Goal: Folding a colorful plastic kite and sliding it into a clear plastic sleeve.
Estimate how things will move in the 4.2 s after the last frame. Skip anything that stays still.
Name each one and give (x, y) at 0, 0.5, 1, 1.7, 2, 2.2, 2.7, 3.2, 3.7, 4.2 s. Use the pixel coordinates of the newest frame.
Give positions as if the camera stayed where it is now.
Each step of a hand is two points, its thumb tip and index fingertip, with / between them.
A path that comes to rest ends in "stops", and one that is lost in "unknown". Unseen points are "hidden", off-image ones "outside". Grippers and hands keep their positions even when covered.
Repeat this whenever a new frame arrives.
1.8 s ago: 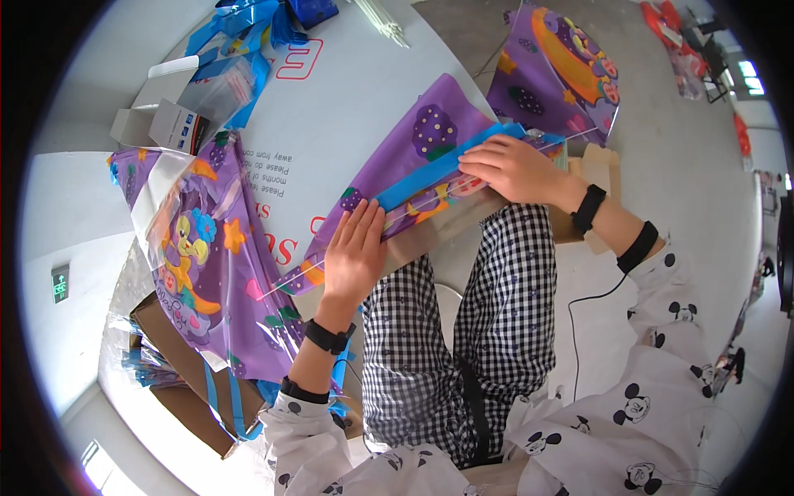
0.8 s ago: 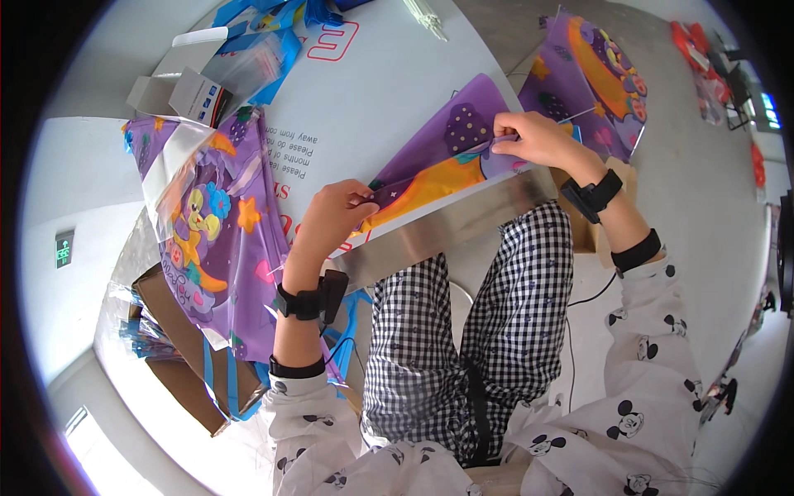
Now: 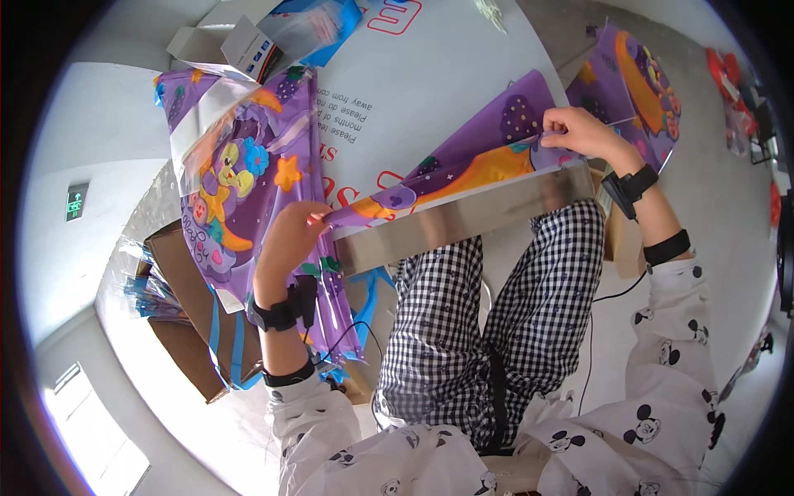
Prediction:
purple cartoon plastic kite: (469, 167) (469, 159) (467, 167) (475, 160) (469, 166) (466, 167) (472, 163) (481, 162) (468, 234) (411, 401)
left hand: (327, 223)/(326, 214) (365, 226)/(363, 225) (360, 237)/(355, 243) (463, 220)/(454, 175) (387, 212)/(380, 191) (364, 214)/(362, 202) (422, 223)/(417, 187) (426, 204)/(432, 178) (499, 257)/(503, 227) (508, 426)/(500, 373)
right hand: (545, 143)/(553, 133) (548, 141)/(557, 133) (544, 142)/(552, 133) (546, 144)/(552, 143) (544, 148)/(548, 147) (544, 147)/(546, 145) (544, 159)/(545, 149) (546, 164)/(538, 153) (530, 290)/(534, 262) (541, 413)/(583, 403)

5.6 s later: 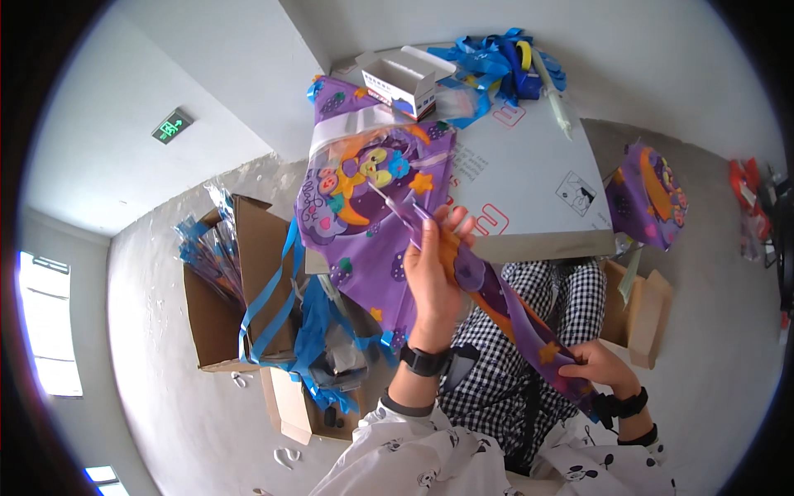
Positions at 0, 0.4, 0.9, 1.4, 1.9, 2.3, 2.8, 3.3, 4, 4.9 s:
purple cartoon plastic kite: (494, 295) (581, 276) (578, 302) (570, 306) (578, 304) (601, 264) (589, 264) (584, 278) (687, 296) (592, 405)
clear plastic sleeve: hidden hidden (358, 136) (354, 135) (370, 122) (485, 231) (561, 341) (525, 366) (563, 349) (550, 338)
left hand: (428, 220)/(444, 209) (391, 250)/(385, 240) (371, 156)/(367, 141) (334, 163)/(329, 148) (334, 129)/(332, 127) (503, 311)/(518, 300) (534, 422)/(543, 422) (557, 299)/(551, 291) (574, 288)/(579, 285) (535, 306)/(536, 301)
right hand: (560, 372)/(558, 368) (595, 366)/(591, 364) (594, 381)/(590, 381) (591, 379)/(588, 379) (595, 382)/(591, 380) (600, 352)/(589, 343) (592, 334)/(584, 328) (583, 344)/(571, 333) (649, 380)/(647, 371) (639, 448)/(641, 444)

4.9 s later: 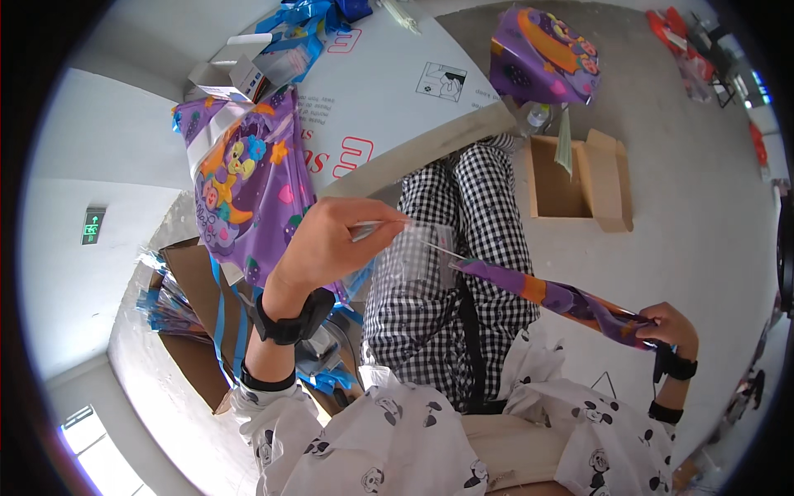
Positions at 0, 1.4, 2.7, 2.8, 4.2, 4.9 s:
purple cartoon plastic kite: (564, 300) (553, 309) (579, 130) (549, 121) (464, 186) (463, 152)
clear plastic sleeve: (424, 260) (436, 286) (604, 94) (548, 83) (452, 147) (461, 134)
left hand: (394, 229)/(398, 222) (426, 276)/(436, 272) (564, 279)/(570, 243) (543, 265)/(538, 213) (457, 231)/(458, 232) (471, 243)/(473, 237)
right hand: (639, 336)/(640, 330) (628, 330)/(628, 325) (580, 252)/(569, 246) (575, 246)/(564, 241) (509, 265)/(509, 250) (510, 270)/(503, 272)

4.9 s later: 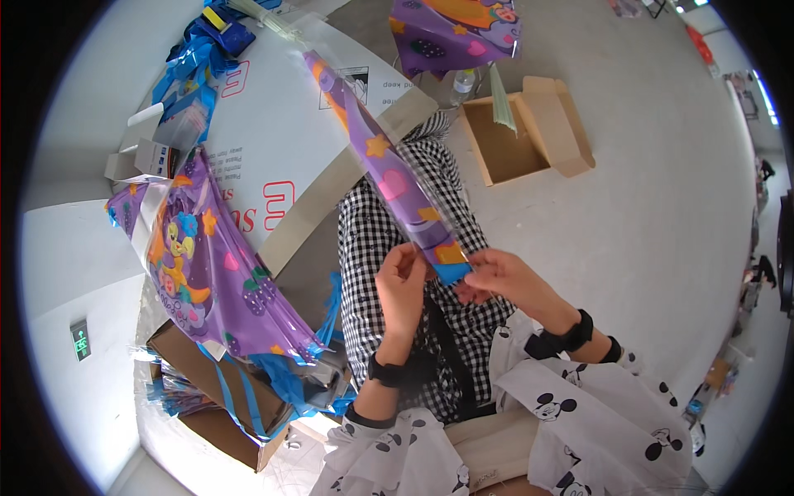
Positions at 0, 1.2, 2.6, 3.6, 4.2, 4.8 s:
purple cartoon plastic kite: (382, 161) (382, 162) (342, 214) (373, 200) (366, 212) (373, 222)
clear plastic sleeve: (372, 146) (385, 169) (350, 225) (382, 205) (374, 215) (380, 224)
left hand: (421, 254)/(422, 246) (468, 303)/(461, 287) (465, 379)/(461, 354) (293, 182)/(318, 175) (281, 186)/(289, 165) (293, 200)/(291, 182)
right hand: (469, 273)/(463, 275) (484, 292)/(486, 286) (456, 343)/(456, 316) (553, 315)/(548, 313) (553, 288)/(557, 283) (577, 279)/(580, 276)

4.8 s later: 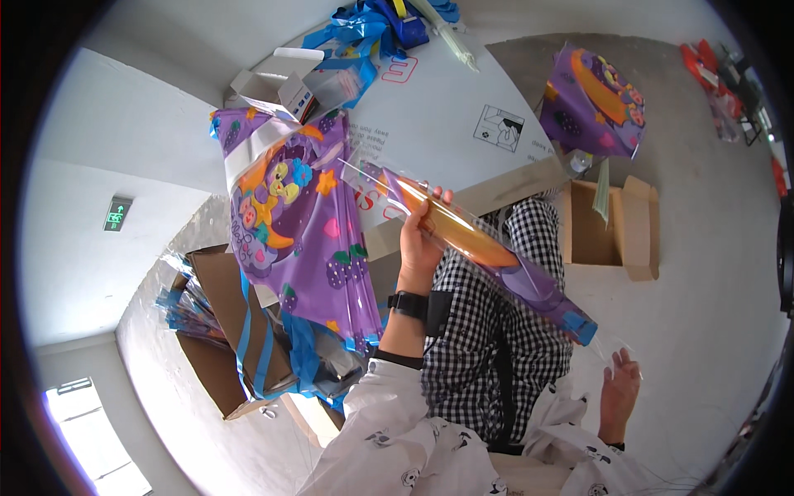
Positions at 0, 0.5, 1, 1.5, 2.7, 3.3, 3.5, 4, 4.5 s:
purple cartoon plastic kite: (486, 254) (479, 252) (486, 253) (485, 261) (437, 265) (470, 280) (478, 279) (483, 266) (513, 283)
clear plastic sleeve: (491, 258) (482, 256) (483, 251) (471, 247) (451, 276) (478, 288) (482, 284) (489, 271) (510, 281)
left hand: (426, 203)/(430, 187) (426, 207)/(426, 182) (440, 216)/(441, 184) (449, 243)/(456, 197) (341, 194)/(351, 168) (354, 195)/(366, 175) (378, 198)/(387, 178) (374, 191)/(394, 178) (375, 191)/(387, 181)
right hand: (619, 367)/(622, 366) (622, 377)/(614, 373) (608, 385)/(598, 378) (609, 389)/(601, 385) (616, 372)/(610, 367) (577, 379)/(574, 370) (574, 386)/(574, 379) (590, 377)/(592, 368) (619, 384)/(620, 376)

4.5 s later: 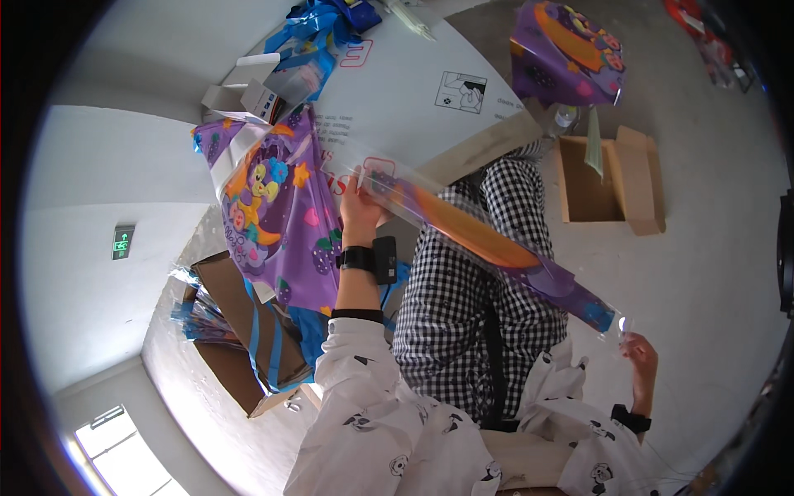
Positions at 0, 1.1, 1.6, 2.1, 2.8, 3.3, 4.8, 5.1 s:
purple cartoon plastic kite: (496, 248) (521, 244) (502, 220) (469, 187) (438, 171) (421, 169) (434, 164) (435, 178)
clear plastic sleeve: (494, 247) (505, 230) (495, 212) (475, 191) (450, 184) (432, 182) (440, 189) (440, 199)
left hand: (350, 176)/(361, 164) (395, 175)/(402, 176) (441, 182)/(447, 188) (450, 188)/(458, 193) (503, 267)/(509, 276) (498, 278)/(503, 287) (427, 183)/(434, 176) (434, 288)/(423, 267)
right hand: (626, 346)/(626, 337) (634, 364)/(630, 363) (600, 361)/(597, 362) (582, 313)/(584, 311) (530, 292)/(531, 286) (535, 298)/(549, 287) (494, 288)/(485, 278) (478, 298)/(473, 291)

